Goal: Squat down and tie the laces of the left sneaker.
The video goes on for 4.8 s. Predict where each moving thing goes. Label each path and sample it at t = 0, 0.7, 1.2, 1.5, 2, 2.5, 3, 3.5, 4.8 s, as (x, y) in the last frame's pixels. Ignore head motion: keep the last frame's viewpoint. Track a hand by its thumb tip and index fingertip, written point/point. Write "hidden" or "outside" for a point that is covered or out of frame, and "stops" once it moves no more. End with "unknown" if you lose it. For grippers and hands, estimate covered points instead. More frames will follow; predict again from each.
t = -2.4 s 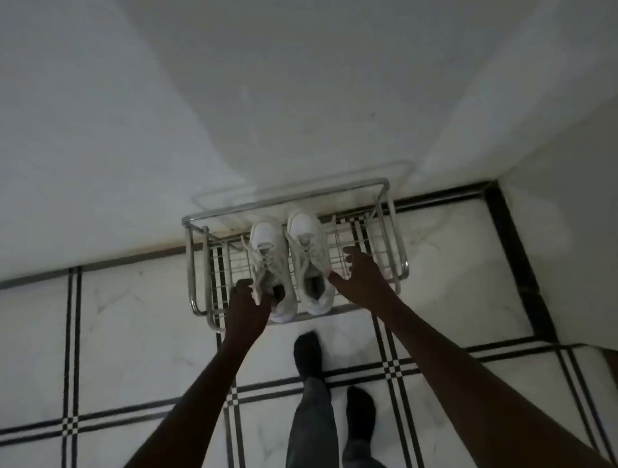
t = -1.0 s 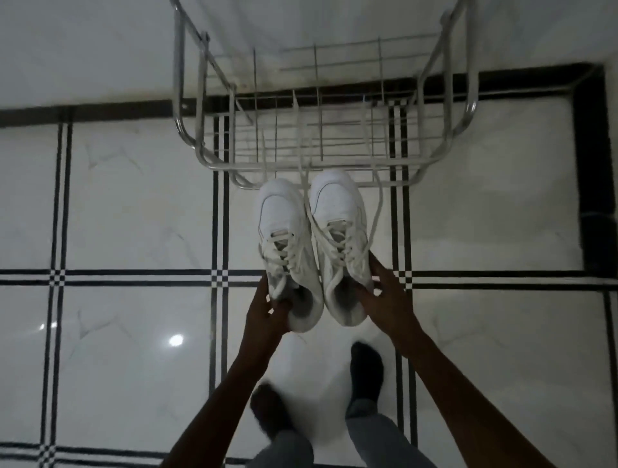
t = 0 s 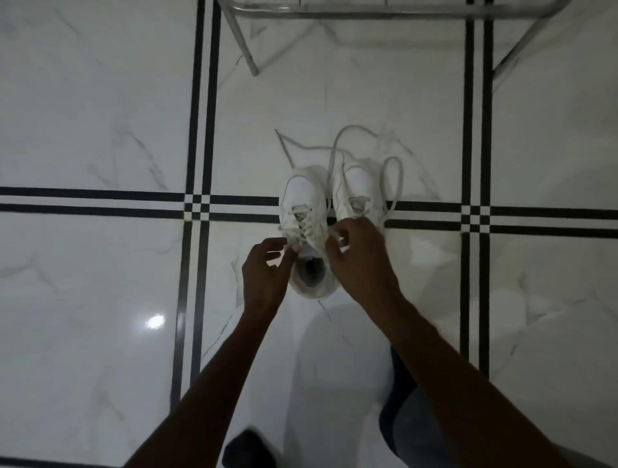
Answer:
white sneaker: (307, 234) (305, 237) (288, 248) (283, 245) (286, 237) (288, 237) (290, 242) (285, 253) (285, 252)
left hand: (297, 246)/(284, 239) (295, 232)/(293, 231) (246, 215)/(255, 205) (219, 196)/(210, 163) (262, 219)/(273, 221) (271, 223)/(264, 229) (262, 225)/(262, 230) (240, 191)/(257, 198) (213, 197)/(232, 220)
right hand: (327, 237)/(336, 228) (316, 227)/(318, 224) (299, 231)/(305, 230) (299, 227)/(303, 230) (303, 217)/(304, 222) (300, 224)/(303, 228) (305, 225)/(306, 228) (287, 200)/(281, 195) (298, 197)/(297, 206)

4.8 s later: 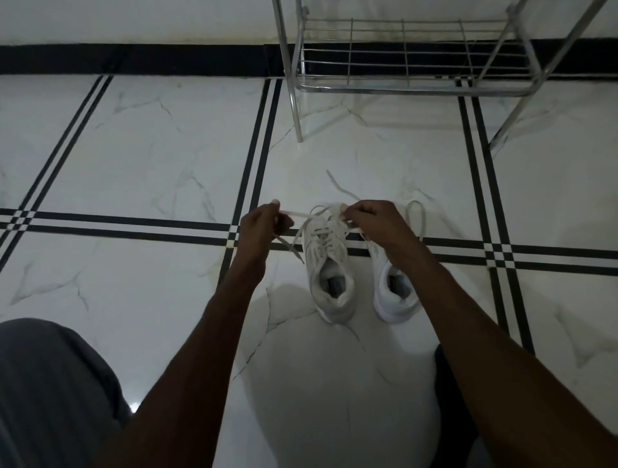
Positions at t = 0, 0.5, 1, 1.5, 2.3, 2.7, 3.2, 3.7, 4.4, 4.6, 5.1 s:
left hand: (274, 203)/(290, 221) (304, 255)/(301, 247) (292, 259)/(301, 246) (278, 278)/(294, 270) (276, 276)/(288, 277) (293, 263)/(300, 270) (298, 213)/(312, 230) (309, 234)/(318, 227) (319, 237)/(295, 204) (310, 244)/(292, 215) (313, 245)/(320, 219)
right hand: (344, 211)/(342, 220) (348, 246)/(349, 230) (343, 251)/(343, 252) (353, 255)/(352, 256) (357, 265)/(360, 274) (352, 256)/(357, 261) (336, 213)/(327, 215) (330, 231)/(336, 226) (323, 225)/(323, 225) (322, 236)/(320, 233) (326, 232)/(325, 230)

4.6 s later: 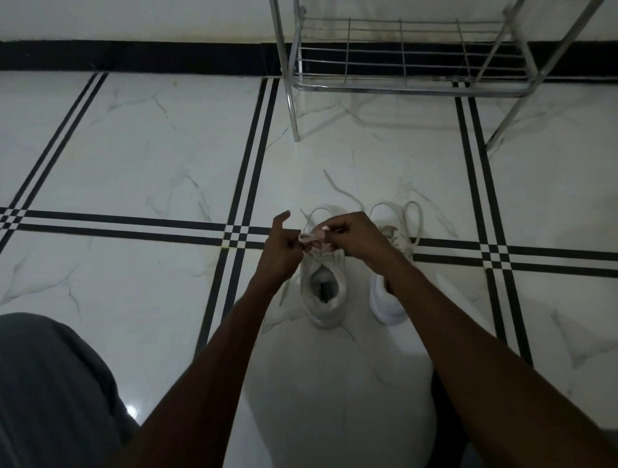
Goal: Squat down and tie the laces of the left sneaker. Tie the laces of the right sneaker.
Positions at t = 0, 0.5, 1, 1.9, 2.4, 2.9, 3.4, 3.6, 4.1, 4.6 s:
white sneaker: (323, 265) (322, 268) (324, 266) (320, 265) (317, 267) (322, 267) (323, 264) (323, 264) (292, 253) (308, 253)
white sneaker: (394, 255) (394, 255) (394, 255) (394, 255) (394, 255) (394, 255) (394, 255) (394, 255) (394, 255) (413, 257)
left hand: (307, 244)/(289, 214) (311, 245)/(317, 218) (278, 266)/(286, 258) (267, 276)/(272, 269) (301, 260)/(301, 240) (275, 271)/(294, 264) (292, 266)/(299, 265) (285, 243)/(297, 255) (263, 222)/(273, 242) (388, 251)/(382, 256)
right hand: (320, 236)/(318, 233) (323, 232)/(323, 229) (364, 247)/(377, 245) (380, 244)/(371, 254) (345, 256)/(329, 234) (361, 273)/(356, 272) (348, 261)/(346, 262) (338, 251)/(339, 247) (325, 245)/(312, 239) (421, 232)/(419, 240)

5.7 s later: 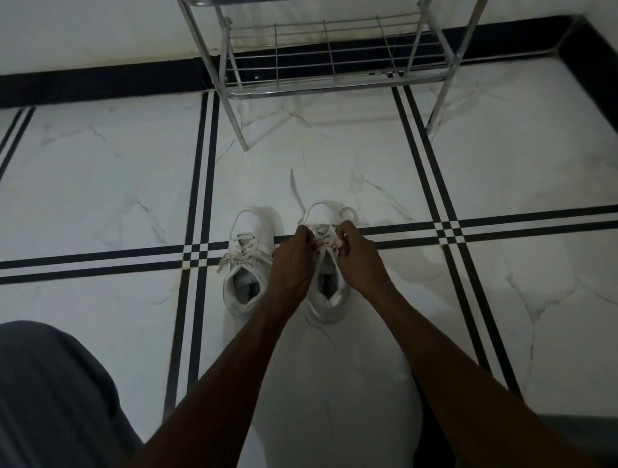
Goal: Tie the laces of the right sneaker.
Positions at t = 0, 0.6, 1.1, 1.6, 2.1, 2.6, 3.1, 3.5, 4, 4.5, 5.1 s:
left hand: (311, 245)/(308, 244) (312, 234)/(305, 247) (305, 195)/(316, 209) (307, 213)/(318, 220) (275, 194)/(288, 222) (284, 216)/(281, 224) (306, 211)/(317, 233) (273, 241)/(276, 245) (304, 249)/(307, 238) (307, 244)/(309, 240) (285, 264)/(293, 255)
right hand: (345, 245)/(341, 241) (335, 233)/(335, 230) (301, 229)/(306, 240) (324, 219)/(328, 215) (332, 223)/(333, 215) (325, 221)/(327, 214) (316, 223)/(319, 216) (370, 221)/(370, 241) (347, 245)/(345, 235) (336, 228)/(331, 230) (353, 246)/(349, 245)

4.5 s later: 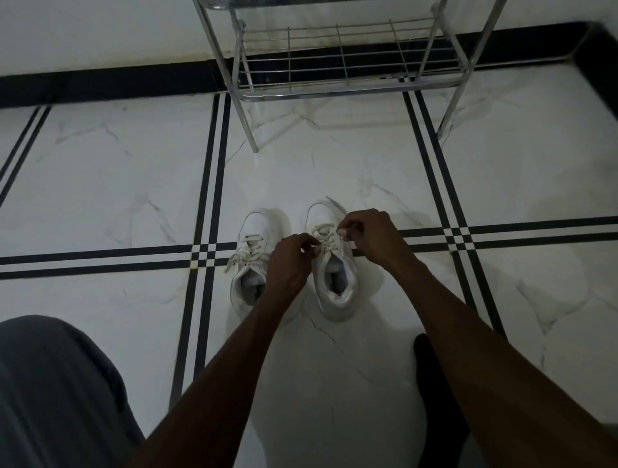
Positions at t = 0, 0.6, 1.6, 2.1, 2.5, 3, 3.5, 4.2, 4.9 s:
left hand: (315, 247)/(317, 243) (293, 266)/(301, 258) (302, 270)/(303, 266) (302, 270)/(305, 269) (304, 244)/(301, 257) (312, 210)/(321, 224) (325, 230)/(323, 221) (313, 235)/(306, 213) (316, 234)/(324, 230)
right hand: (345, 232)/(340, 234) (361, 250)/(357, 249) (352, 267)/(353, 259) (359, 268)/(351, 260) (360, 240)/(361, 255) (343, 215)/(333, 203) (336, 224)/(336, 220) (333, 234)/(330, 228) (335, 230)/(344, 227)

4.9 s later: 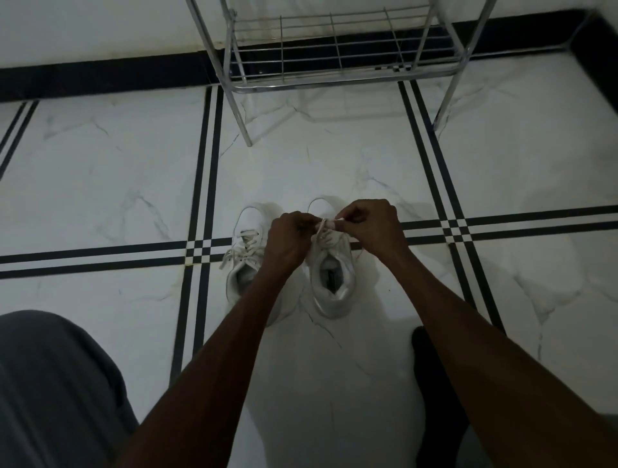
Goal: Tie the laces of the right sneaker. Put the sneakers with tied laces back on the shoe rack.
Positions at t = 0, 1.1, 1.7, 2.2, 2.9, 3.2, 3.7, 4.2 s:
white sneaker: (247, 259) (259, 259) (256, 261) (260, 262) (288, 216) (306, 164) outside outside
white sneaker: (330, 258) (331, 257) (330, 257) (313, 258) (333, 216) (358, 173) outside outside
left hand: (312, 228)/(320, 224) (257, 239)/(248, 225) (257, 240)/(246, 228) (266, 280)/(251, 251) (289, 244)/(265, 208) (303, 197)/(279, 157) outside outside
right hand: (331, 223)/(340, 220) (349, 258)/(364, 246) (333, 274)/(341, 258) (318, 278)/(328, 254) (338, 235)/(348, 221) (369, 190)/(377, 171) outside outside

